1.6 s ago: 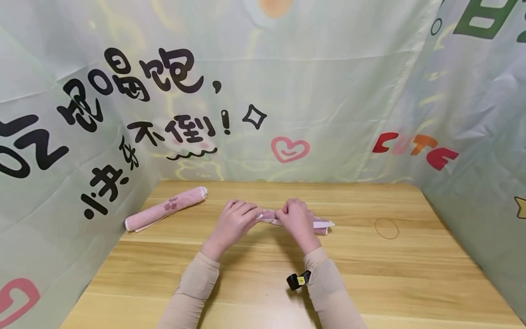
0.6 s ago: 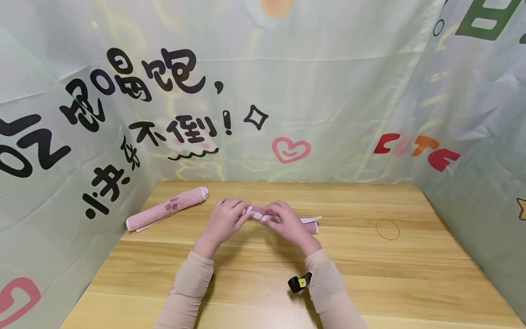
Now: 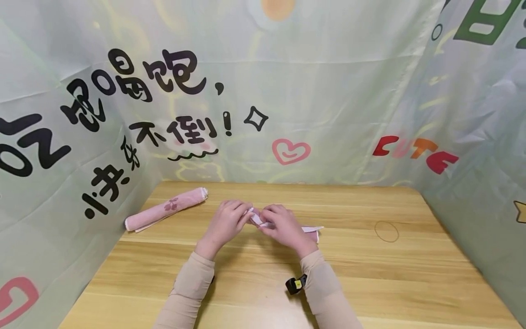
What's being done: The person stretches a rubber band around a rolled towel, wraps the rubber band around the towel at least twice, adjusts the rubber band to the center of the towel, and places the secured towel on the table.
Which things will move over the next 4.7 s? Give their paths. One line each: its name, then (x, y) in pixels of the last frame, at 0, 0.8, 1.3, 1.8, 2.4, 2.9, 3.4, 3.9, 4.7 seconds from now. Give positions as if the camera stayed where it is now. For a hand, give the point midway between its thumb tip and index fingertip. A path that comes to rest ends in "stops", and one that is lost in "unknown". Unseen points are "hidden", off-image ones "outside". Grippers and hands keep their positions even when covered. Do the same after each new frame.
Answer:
right hand: (266, 227) (266, 222) (268, 220) (273, 218) (274, 218) (267, 217) (263, 221) (269, 225) (271, 217)

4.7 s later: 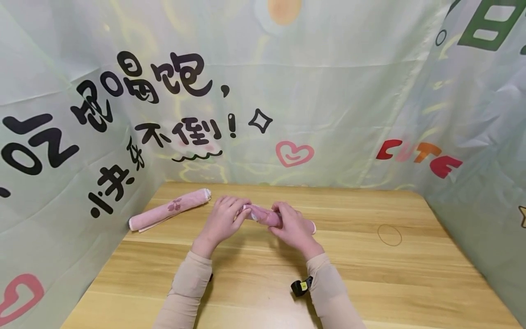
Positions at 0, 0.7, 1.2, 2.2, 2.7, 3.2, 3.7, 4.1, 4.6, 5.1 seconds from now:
right hand: (275, 219) (280, 217) (278, 220) (267, 220) (265, 225) (267, 224) (266, 225) (271, 227) (271, 220) (274, 221)

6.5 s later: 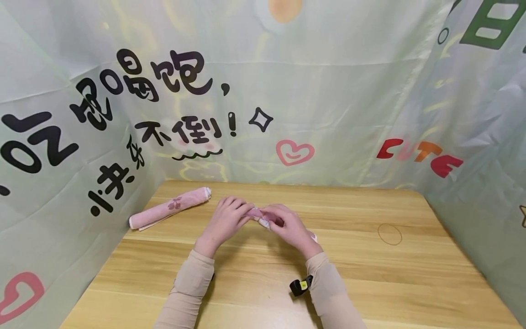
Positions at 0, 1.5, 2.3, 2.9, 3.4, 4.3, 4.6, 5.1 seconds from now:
right hand: (269, 217) (276, 223) (277, 216) (279, 215) (277, 216) (270, 219) stops

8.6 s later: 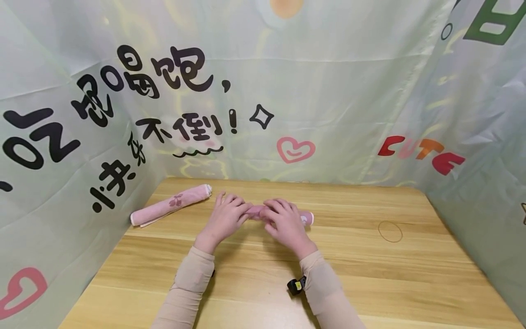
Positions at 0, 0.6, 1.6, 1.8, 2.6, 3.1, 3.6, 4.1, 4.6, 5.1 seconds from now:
thin brown rubber band: (261, 213) (267, 213) (273, 211) (274, 210) (267, 211) (268, 218) (269, 215) (271, 212) stops
right hand: (267, 220) (272, 222) (280, 212) (285, 210) (271, 212) (271, 222) (275, 221) (275, 213) (285, 209) (285, 209)

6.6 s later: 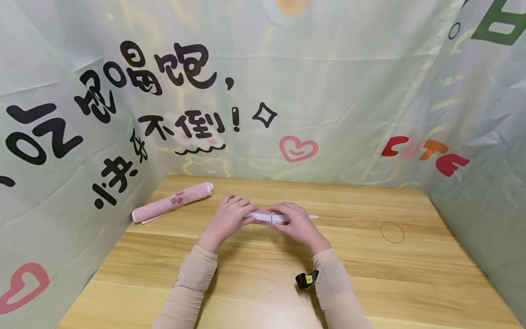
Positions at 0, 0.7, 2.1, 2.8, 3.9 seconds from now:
rolled pink towel with white paw prints: (270, 217) (269, 218) (270, 213) (273, 206) (277, 193)
thin brown rubber band: (271, 218) (271, 219) (272, 213) (274, 206) (277, 193)
left hand: (261, 215) (260, 215) (261, 210) (263, 205) (267, 189)
right hand: (275, 218) (273, 218) (292, 212) (293, 208) (299, 194)

